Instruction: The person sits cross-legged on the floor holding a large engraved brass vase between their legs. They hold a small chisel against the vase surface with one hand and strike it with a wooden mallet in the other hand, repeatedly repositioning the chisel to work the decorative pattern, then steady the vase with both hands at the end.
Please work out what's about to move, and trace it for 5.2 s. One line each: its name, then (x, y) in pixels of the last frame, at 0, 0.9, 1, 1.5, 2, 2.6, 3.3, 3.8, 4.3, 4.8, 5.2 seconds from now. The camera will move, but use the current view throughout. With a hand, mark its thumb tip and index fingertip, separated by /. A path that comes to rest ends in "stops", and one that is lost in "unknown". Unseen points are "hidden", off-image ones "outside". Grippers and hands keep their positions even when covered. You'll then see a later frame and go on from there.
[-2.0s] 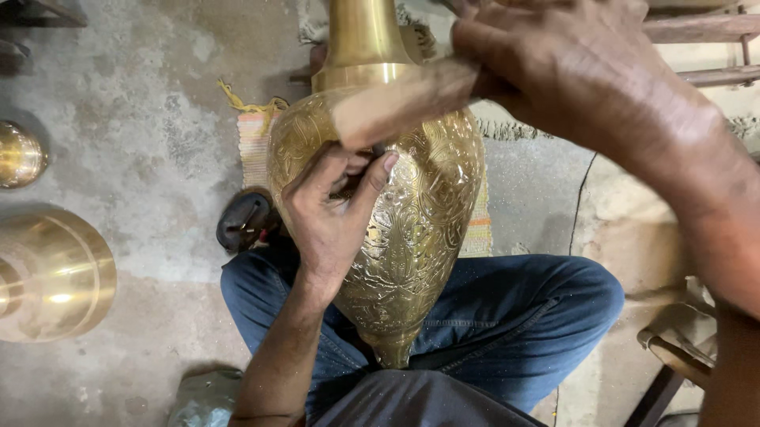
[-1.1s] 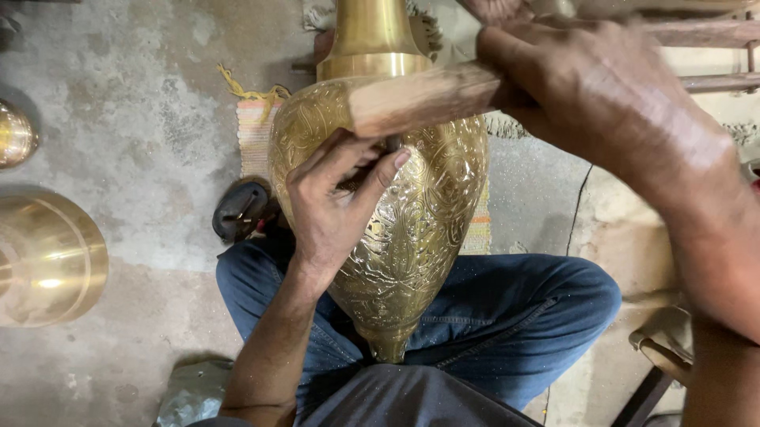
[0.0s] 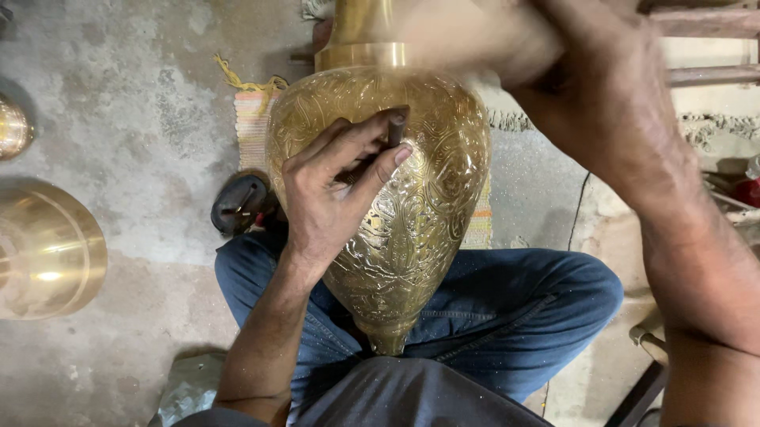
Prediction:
small metal chisel: (394, 130) (397, 142) (397, 133) (400, 92) (379, 76) (395, 94) (395, 95) (394, 94) (395, 99) stops
wooden mallet stick: (487, 38) (460, 90) (467, 51) (470, 70) (483, 112) (510, 34) (544, 48) (534, 55) (497, 45) (488, 53) (543, 73)
large engraved brass vase: (381, 184) (381, 182) (381, 181) (380, 175) (382, 170) stops
left hand: (401, 156)/(389, 129) (400, 160)/(390, 138) (398, 157)/(390, 136) (401, 113)/(394, 78) (382, 94)/(374, 61) (396, 120)/(391, 85) (395, 119)/(392, 86) (395, 119)/(389, 89) (394, 125)/(392, 95) stops
right hand: (499, 76)/(516, 40) (507, 90)/(521, 61) (505, 91)/(522, 63) (519, 79)/(537, 53) (505, 139)/(515, 129) (531, 63)/(558, 35) (527, 62)/(543, 66) (513, 76)/(526, 56) (513, 82)/(532, 58) (500, 93)/(522, 88) (503, 92)/(531, 91)

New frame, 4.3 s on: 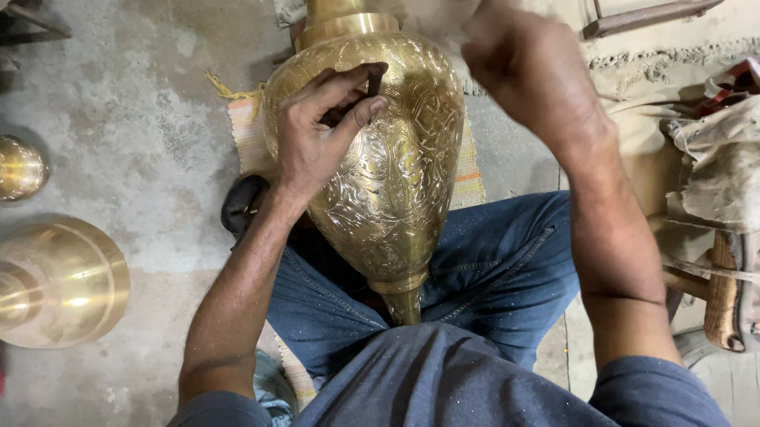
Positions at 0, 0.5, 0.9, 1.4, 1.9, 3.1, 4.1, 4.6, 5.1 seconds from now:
small metal chisel: (374, 82) (374, 83) (373, 85) (373, 88) (369, 93) (349, 96) (350, 91) stops
wooden mallet stick: (457, 18) (450, 27) (502, 33) (500, 39) (436, 29) (444, 20) (444, 23) (475, 17) (461, 25)
left hand: (377, 106)/(371, 80) (376, 109)/(372, 84) (374, 109)/(370, 82) (372, 112)/(368, 86) (369, 119)/(368, 91) (361, 116)/(341, 86) (360, 114)/(344, 90) (360, 113)/(343, 85) (362, 114)/(347, 83)
right hand: (478, 49)/(489, 23) (468, 61)/(487, 53) (470, 58)/(494, 51) (469, 66)/(497, 57) (464, 73)/(479, 52) (458, 21)/(469, 14) (446, 36)/(465, 21) (440, 31)/(459, 19) unknown

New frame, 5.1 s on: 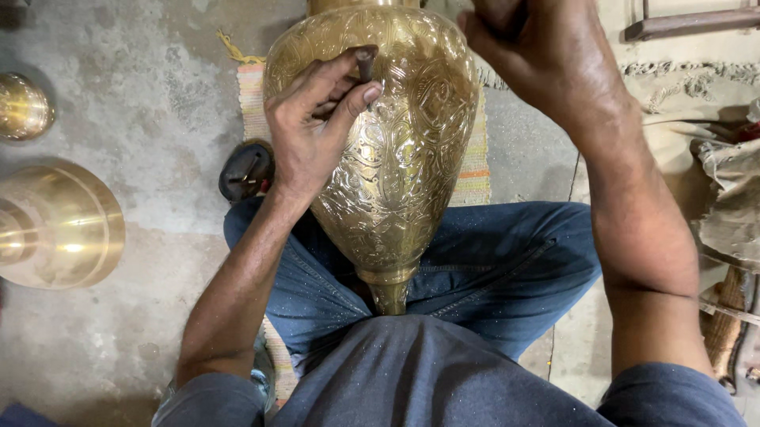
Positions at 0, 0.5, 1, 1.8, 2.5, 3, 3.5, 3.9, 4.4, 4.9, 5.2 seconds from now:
small metal chisel: (365, 66) (369, 67) (371, 78) (372, 72) (367, 74) (368, 73) (367, 71) (369, 77) (371, 85) (372, 80) (367, 79)
wooden mallet stick: (489, 9) (472, 16) (439, 42) (450, 21) (461, 14) (443, 22) (500, 18) (434, 32) (439, 51) (450, 39) (440, 43)
left hand: (373, 94)/(361, 59) (374, 95)/(363, 66) (376, 96)/(366, 65) (372, 94)/(369, 73) (372, 96)/(360, 64) (374, 97)/(362, 63) (373, 97)/(363, 62) (375, 97)/(364, 65) (377, 97)/(368, 78) (373, 100)/(368, 79) (370, 98)/(368, 71)

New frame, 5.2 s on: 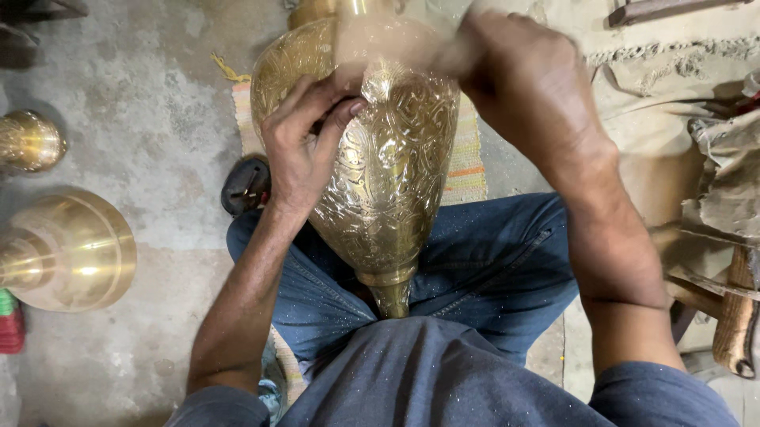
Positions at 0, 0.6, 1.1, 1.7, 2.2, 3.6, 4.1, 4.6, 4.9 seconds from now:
small metal chisel: (355, 88) (359, 89) (357, 89) (359, 88) (362, 88) (364, 92) (367, 94) (369, 98) (368, 105)
wooden mallet stick: (422, 47) (442, 55) (502, 10) (483, 21) hidden (445, 27) (487, 27) (451, 51) (431, 66)
left hand: (360, 106)/(355, 80) (368, 106)/(351, 80) (364, 108)/(349, 82) (367, 110)/(350, 78) (367, 110)/(353, 84) (372, 115)/(360, 94) (371, 117)/(360, 90) (373, 118)/(360, 94) (374, 122)/(361, 100)
right hand: (464, 60)/(475, 31) (473, 54)/(485, 42) (470, 14)/(490, 29) (482, 37)/(499, 24) unknown

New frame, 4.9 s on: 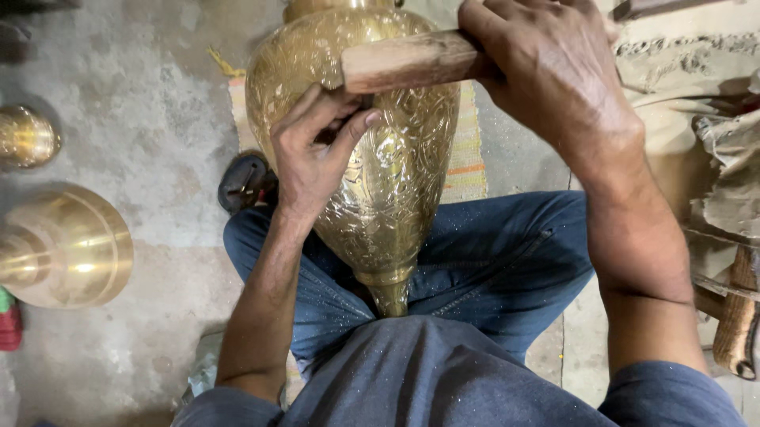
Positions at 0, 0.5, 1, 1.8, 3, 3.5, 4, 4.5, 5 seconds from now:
small metal chisel: (366, 101) (367, 103) (369, 96) (369, 90) (371, 95) (376, 90) (380, 87) stops
wooden mallet stick: (430, 61) (434, 66) (442, 67) (544, 36) (439, 66) (450, 55) (486, 41) (535, 45) (522, 52)
left hand: (372, 119)/(359, 96) (373, 118)/(363, 93) (370, 111)/(361, 92) (370, 113)/(362, 83) (372, 114)/(366, 87) (374, 114)/(371, 87) (376, 113)/(373, 88) (378, 112)/(377, 76) (380, 113)/(381, 77)
right hand: (463, 52)/(490, 26) (464, 56)/(484, 43) (485, 65)/(496, 57) (491, 39)/(510, 36) (474, 73)/(487, 57) (480, 75)/(492, 43) (469, 70)/(490, 46) (475, 70)/(489, 61) (484, 66)/(501, 61)

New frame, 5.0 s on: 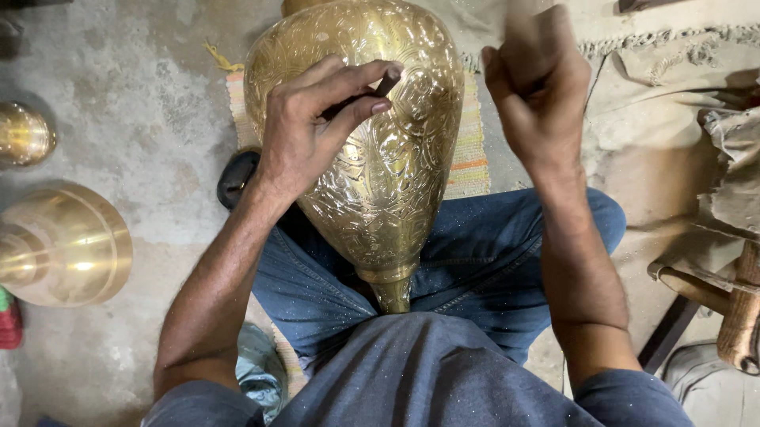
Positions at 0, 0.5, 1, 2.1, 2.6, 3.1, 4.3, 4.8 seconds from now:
small metal chisel: (387, 83) (386, 87) (377, 98) (364, 54) (364, 50) (368, 49) (375, 52) (378, 53)
wooden mallet stick: (526, 45) (521, 49) (449, 85) hidden hidden outside (506, 1) (508, 7)
left hand: (381, 108)/(382, 72) (381, 113)/(387, 73) (372, 111)/(375, 82) (370, 76)/(358, 49) (370, 72)/(356, 51) (373, 72)/(359, 46) (379, 80)/(367, 49) (382, 83)/(369, 51)
right hand: (488, 60)/(505, 54) (481, 80)/(501, 75) (485, 88)/(503, 68) unknown

